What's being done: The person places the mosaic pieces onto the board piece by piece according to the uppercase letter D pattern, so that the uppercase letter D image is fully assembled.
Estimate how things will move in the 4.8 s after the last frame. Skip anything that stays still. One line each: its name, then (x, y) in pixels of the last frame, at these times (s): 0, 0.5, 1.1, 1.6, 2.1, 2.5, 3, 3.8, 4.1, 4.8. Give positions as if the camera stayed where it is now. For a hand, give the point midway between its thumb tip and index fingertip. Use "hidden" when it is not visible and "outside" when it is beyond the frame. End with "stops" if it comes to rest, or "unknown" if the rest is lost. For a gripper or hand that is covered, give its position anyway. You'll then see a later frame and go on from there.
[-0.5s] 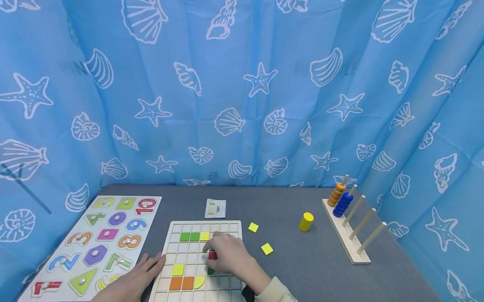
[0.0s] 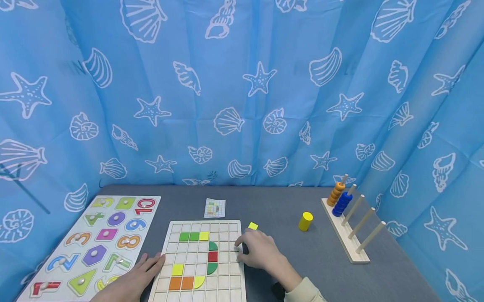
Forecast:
yellow square mosaic tile: (266, 249) (266, 249) (267, 249) (266, 249) (260, 247) (236, 247) (197, 257) (182, 261) (180, 259) (180, 257)
right hand: (240, 254) (262, 254) (266, 252) (265, 252) (258, 250) (234, 249) (196, 261) (184, 262) stops

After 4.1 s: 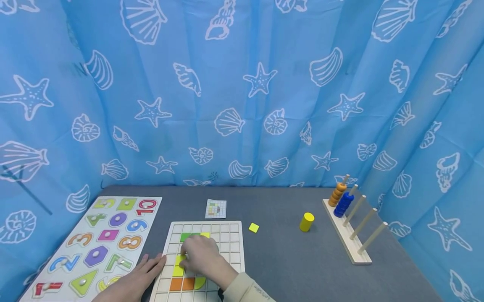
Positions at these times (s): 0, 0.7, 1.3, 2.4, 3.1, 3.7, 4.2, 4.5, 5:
yellow square mosaic tile: (254, 227) (254, 227) (254, 227) (252, 229) (253, 229) (251, 233) (238, 235) (219, 239) (190, 249)
right hand: (185, 262) (187, 260) (193, 254) (248, 234) (256, 232) (254, 235) (241, 236) (222, 241) (193, 253)

